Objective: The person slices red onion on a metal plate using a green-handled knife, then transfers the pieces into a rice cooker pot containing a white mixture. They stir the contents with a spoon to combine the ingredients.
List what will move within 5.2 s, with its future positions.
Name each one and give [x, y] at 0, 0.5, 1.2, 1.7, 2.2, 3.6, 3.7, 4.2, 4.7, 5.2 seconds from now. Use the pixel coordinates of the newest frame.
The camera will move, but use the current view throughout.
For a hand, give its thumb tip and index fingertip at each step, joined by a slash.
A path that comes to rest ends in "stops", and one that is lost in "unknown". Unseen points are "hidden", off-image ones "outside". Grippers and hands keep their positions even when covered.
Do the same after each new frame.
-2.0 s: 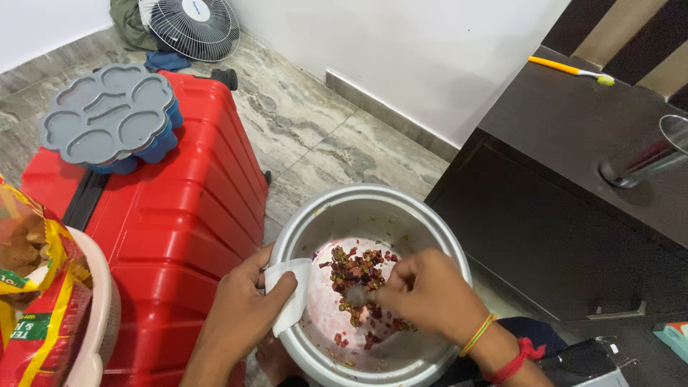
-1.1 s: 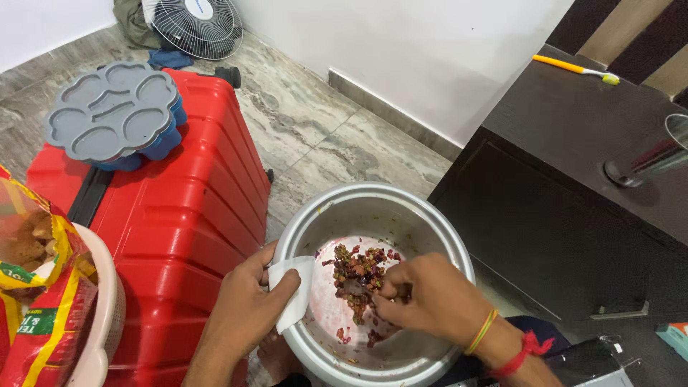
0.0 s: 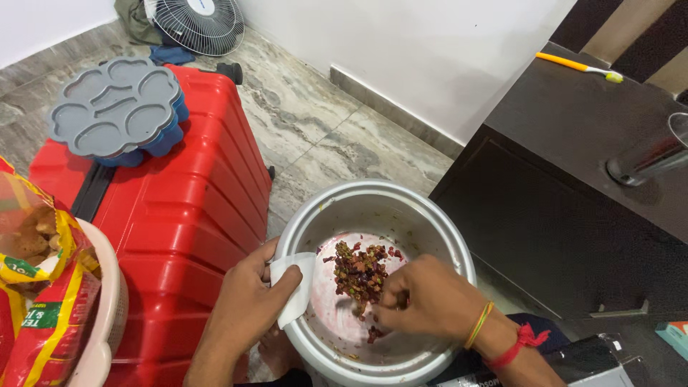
metal spoon: [357, 307] [361, 241] [380, 260] [395, 245] [406, 253] [388, 277] [388, 271] [396, 315] [397, 318] [388, 278]
right hand: [384, 314]/[403, 317] [382, 257]/[383, 244] [395, 272]/[390, 264] [409, 261]/[412, 257] [415, 265]/[425, 276] [405, 265]/[417, 289] [406, 263]/[417, 287] [401, 297]/[423, 313] [414, 295]/[411, 291] [409, 260]/[399, 261]

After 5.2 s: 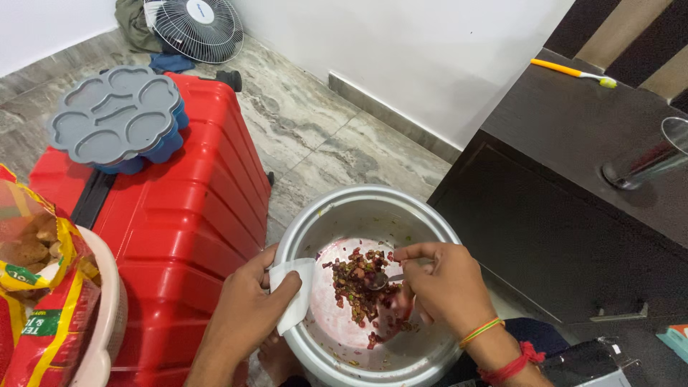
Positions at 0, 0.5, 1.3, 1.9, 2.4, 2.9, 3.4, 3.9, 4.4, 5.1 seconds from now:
metal spoon: [386, 279] [395, 304] [381, 276] [378, 327] [362, 306] [384, 272] [381, 244] [390, 251] [403, 265] [401, 316]
right hand: [406, 261]/[396, 262] [406, 273]/[400, 275] [408, 257]/[391, 259] [396, 296]/[383, 307] [395, 273]/[375, 277] [406, 252]/[389, 258] [396, 258]/[395, 244] [406, 269]/[405, 259] [410, 276]/[416, 272] [411, 283]/[420, 291]

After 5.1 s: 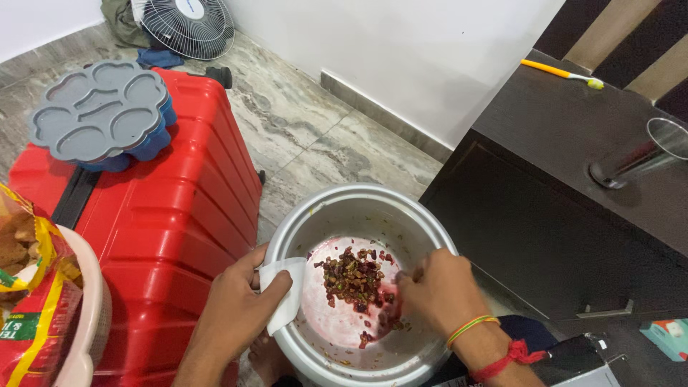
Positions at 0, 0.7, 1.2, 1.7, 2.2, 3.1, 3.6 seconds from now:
metal spoon: [391, 312] [367, 328] [366, 330] [373, 334] [358, 275] [337, 262] [361, 266]
right hand: [401, 280]/[410, 288] [383, 319]/[392, 340] [384, 317]/[383, 313] [389, 320]/[388, 316] [370, 278]/[371, 271] [356, 273]/[350, 254] [376, 275]/[372, 259]

